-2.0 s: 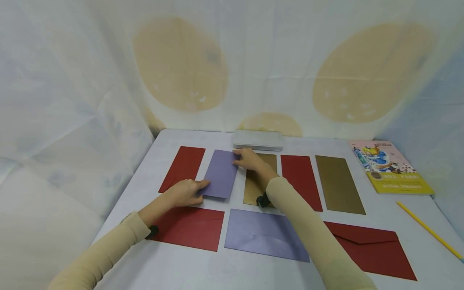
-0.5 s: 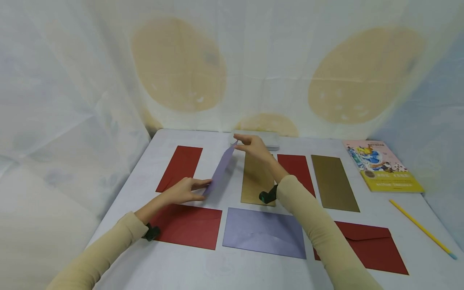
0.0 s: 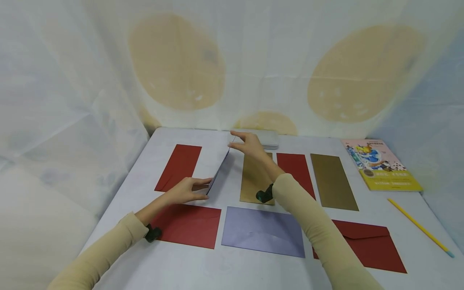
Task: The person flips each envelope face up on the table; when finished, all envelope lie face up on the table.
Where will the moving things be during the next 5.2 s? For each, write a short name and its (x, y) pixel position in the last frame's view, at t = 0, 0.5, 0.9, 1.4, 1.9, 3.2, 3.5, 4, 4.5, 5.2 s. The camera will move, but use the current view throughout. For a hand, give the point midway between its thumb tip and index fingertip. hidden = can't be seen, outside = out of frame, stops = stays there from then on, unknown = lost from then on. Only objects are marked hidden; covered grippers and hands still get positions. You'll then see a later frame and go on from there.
purple envelope: (218, 170) (216, 168) (213, 166) (208, 165) (208, 167) (215, 174) (215, 174) (214, 171) stops
left hand: (212, 188) (210, 178) (207, 177) (198, 174) (195, 176) (199, 187) (205, 188) (205, 187) (214, 187) (245, 188)
right hand: (230, 138) (224, 136) (223, 135) (224, 156) (222, 165) (229, 172) (228, 175) (227, 173) (231, 169) (260, 159)

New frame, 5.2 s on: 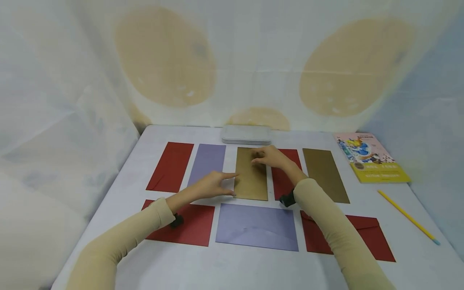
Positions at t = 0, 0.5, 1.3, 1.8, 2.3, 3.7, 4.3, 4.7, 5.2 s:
gold envelope: (251, 173) (251, 173) (251, 174) (251, 172) (253, 168) (248, 167) (243, 165) (240, 166) (245, 171)
left hand: (238, 185) (245, 187) (244, 189) (243, 189) (244, 188) (244, 178) (235, 176) (230, 177) (234, 185)
right hand: (253, 156) (261, 152) (262, 149) (266, 142) (267, 136) (255, 133) (257, 151) (255, 160) (256, 162)

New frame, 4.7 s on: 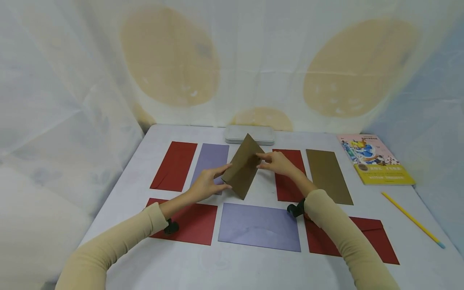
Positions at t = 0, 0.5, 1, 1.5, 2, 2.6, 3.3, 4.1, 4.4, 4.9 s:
left hand: (233, 177) (237, 185) (237, 189) (240, 192) (240, 192) (257, 185) (285, 187) stops
right hand: (258, 161) (259, 163) (258, 163) (260, 166) (259, 167) (272, 161) (296, 154) (293, 152) (295, 150) (300, 144)

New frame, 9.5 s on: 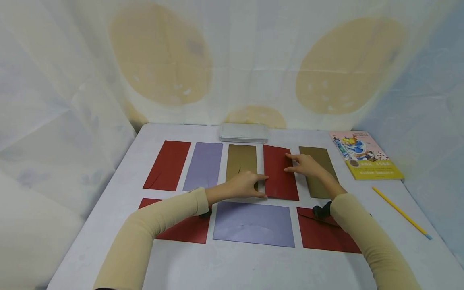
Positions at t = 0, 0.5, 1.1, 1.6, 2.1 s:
left hand: (269, 188) (268, 187) (272, 192) (272, 191) (283, 189)

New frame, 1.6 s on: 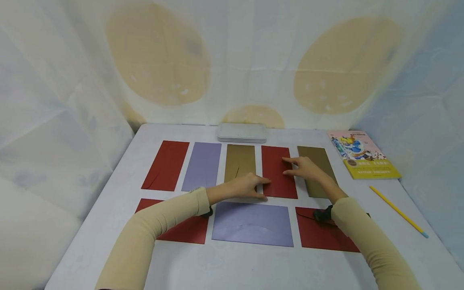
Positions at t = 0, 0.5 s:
left hand: (270, 191) (282, 189)

